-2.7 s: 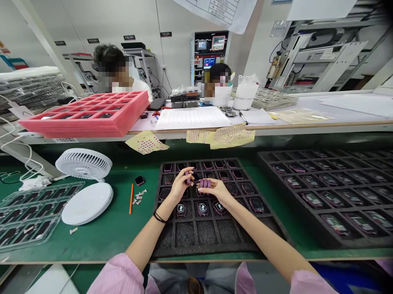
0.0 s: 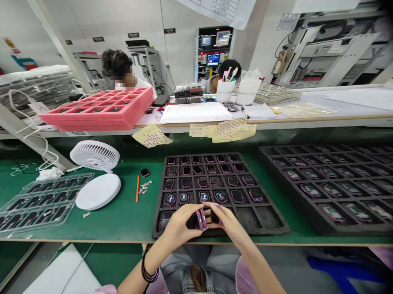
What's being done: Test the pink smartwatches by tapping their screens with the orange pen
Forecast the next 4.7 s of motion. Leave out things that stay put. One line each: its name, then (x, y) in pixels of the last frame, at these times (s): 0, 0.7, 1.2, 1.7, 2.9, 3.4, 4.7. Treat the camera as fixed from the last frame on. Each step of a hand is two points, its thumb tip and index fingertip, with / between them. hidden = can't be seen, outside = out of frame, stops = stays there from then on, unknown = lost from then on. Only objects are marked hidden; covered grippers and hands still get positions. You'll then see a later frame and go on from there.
orange pen: (138, 189) (138, 189) (138, 189) (132, 185) (152, 184) (155, 180) (132, 185)
pink smartwatch: (199, 220) (180, 221) (167, 222) stops
pink smartwatch: (203, 218) (189, 221) stops
pink smartwatch: (217, 216) (225, 217) (230, 218) stops
pink smartwatch: (171, 171) (171, 171) (171, 171) (171, 171) (157, 174) (158, 174) hidden
left hand: (201, 227)/(206, 206) (194, 225)/(201, 211) (145, 195)/(151, 189) (132, 190)/(133, 187) (153, 184)/(156, 191) (158, 179)/(161, 187) (143, 180)/(142, 191)
right hand: (211, 206)/(202, 205) (223, 212)/(217, 198) (203, 230)/(200, 206) (199, 218)/(191, 199) (155, 169)/(157, 169) (157, 168)/(161, 173) unknown

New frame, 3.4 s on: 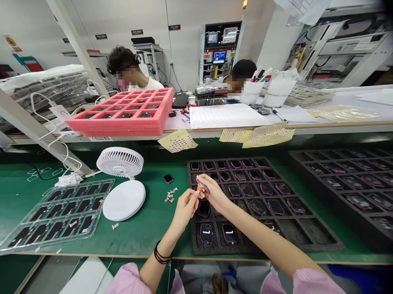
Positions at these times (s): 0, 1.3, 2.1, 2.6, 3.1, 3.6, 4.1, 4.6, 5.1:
orange pen: (197, 192) (168, 196) (177, 194) (197, 191) (196, 192) (190, 186) (173, 196) (168, 196) (198, 191)
pink smartwatch: (203, 186) hidden (194, 178) stops
pink smartwatch: hidden hidden (206, 175) (200, 185) (200, 187) (197, 184) (208, 176) stops
pink smartwatch: (225, 176) (225, 176) (225, 176) (225, 176) (225, 176) (225, 176) (225, 175) (224, 174) (205, 187)
left hand: (200, 190)/(200, 198) (178, 190)/(177, 201) (179, 194)/(182, 199) (198, 190)/(200, 202) (199, 190)/(201, 201) (195, 186)/(196, 198) (180, 192)/(177, 203) (174, 193)/(174, 202) (200, 191)/(202, 201)

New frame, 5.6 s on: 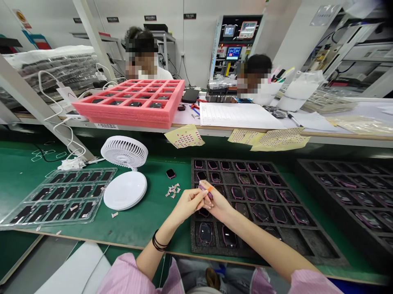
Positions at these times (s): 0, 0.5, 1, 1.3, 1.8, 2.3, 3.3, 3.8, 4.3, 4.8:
orange pen: (208, 190) (206, 188) (205, 191) (205, 189) (188, 185) (172, 190) (210, 190) (209, 192) (179, 188) (193, 208)
pink smartwatch: (206, 190) (211, 186) (211, 189) (211, 188) (213, 179) (230, 176) stops
pink smartwatch: (244, 179) (244, 179) (244, 179) (244, 179) (244, 179) (244, 176) (216, 187) (216, 190) (237, 173) (247, 177)
left hand: (208, 190)/(208, 203) (206, 189)/(207, 202) (205, 190)/(207, 203) (207, 189)/(207, 202) (195, 184)/(190, 193) (174, 192)/(173, 199) (208, 192)/(209, 204) (208, 192)/(208, 205) (188, 189)/(183, 198) (190, 211)/(192, 211)
right hand: (201, 181)/(204, 187) (206, 176)/(209, 183) (206, 177)/(207, 182) (206, 177)/(209, 186) (214, 174)/(213, 173) (238, 174)/(240, 175) (212, 176)/(212, 182) (211, 178)/(215, 189) (234, 170)/(234, 171) (243, 177)/(242, 175)

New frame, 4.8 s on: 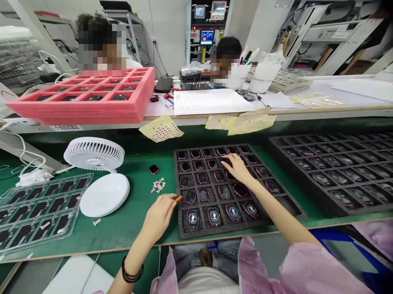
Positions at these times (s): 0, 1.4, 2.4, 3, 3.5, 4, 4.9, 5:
orange pen: (176, 200) (190, 225) (193, 225) (194, 225) (195, 222) (188, 200) (202, 190) (201, 190)
pink smartwatch: (231, 175) (231, 175) (231, 175) (231, 175) (231, 175) (226, 170) (207, 186) (207, 186)
left hand: (173, 204)/(177, 204) (186, 228)/(192, 227) (188, 229)/(195, 225) (189, 229)/(197, 225) (190, 225)/(198, 221) (187, 203)/(192, 208) (201, 193)/(202, 205) (201, 192)/(201, 206)
right hand: (222, 163)/(222, 161) (251, 234)/(248, 230) (237, 229)/(235, 228) (256, 224)/(254, 223) (238, 180)/(237, 180) (222, 172)/(225, 169) (203, 176)/(204, 181) (202, 176)/(203, 181)

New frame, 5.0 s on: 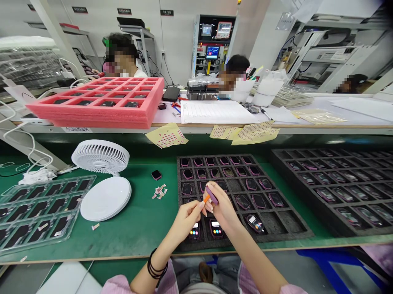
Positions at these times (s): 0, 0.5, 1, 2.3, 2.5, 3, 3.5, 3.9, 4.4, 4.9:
orange pen: (206, 199) (205, 197) (177, 191) (205, 200) (207, 200) (205, 201) (199, 199) (170, 197) (168, 194) (195, 195)
pink smartwatch: (212, 195) (210, 194) (220, 182) (234, 186) stops
pink smartwatch: (222, 186) (222, 186) hidden (211, 195) (212, 196) (212, 197) (211, 200) (221, 184) (220, 186) (220, 188)
left hand: (205, 201)/(205, 216) (203, 199)/(203, 213) (186, 193)/(181, 204) (203, 203)/(204, 217) (204, 203)/(204, 218) (204, 204)/(204, 220) (204, 202)/(203, 216) (176, 197)/(172, 207) (171, 194)/(170, 195) (195, 196)/(197, 208)
right hand: (207, 185)/(207, 189) (206, 185)/(208, 195) (221, 181)/(219, 179) (208, 187)/(207, 189) (208, 187)/(208, 191) (208, 187)/(207, 191) (207, 191)/(205, 192) (216, 182)/(216, 181) (200, 187)/(203, 186) (196, 182)/(197, 185)

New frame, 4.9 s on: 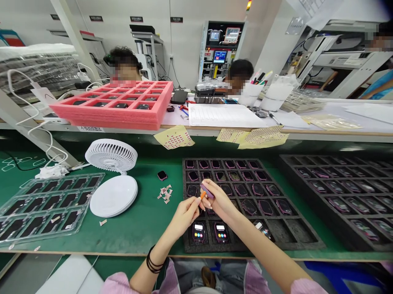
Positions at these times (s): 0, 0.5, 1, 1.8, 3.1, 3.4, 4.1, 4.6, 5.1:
orange pen: (201, 196) (204, 198) (205, 201) (169, 194) (189, 196) (195, 196) (197, 197) (182, 194) (162, 198)
pink smartwatch: (208, 191) (209, 195) (211, 198) (215, 184) hidden hidden hidden hidden hidden
pink smartwatch: (192, 190) (192, 190) (192, 190) (192, 190) (197, 188) (200, 191) (201, 194) (195, 195) (194, 188)
left hand: (202, 197)/(203, 210) (203, 199)/(205, 214) (205, 202)/(208, 214) (177, 193)/(173, 202) (188, 196)/(191, 206) (194, 197)/(196, 208) (197, 198)/(199, 210) (190, 194)/(186, 205) (165, 197)/(168, 198)
right hand: (203, 183)/(204, 186) (204, 185)/(205, 190) (204, 188)/(210, 197) (211, 181)/(211, 179) (193, 183)/(195, 183) (194, 182)/(196, 188) (195, 183)/(197, 191) (193, 188)/(192, 187) (194, 192)/(192, 189)

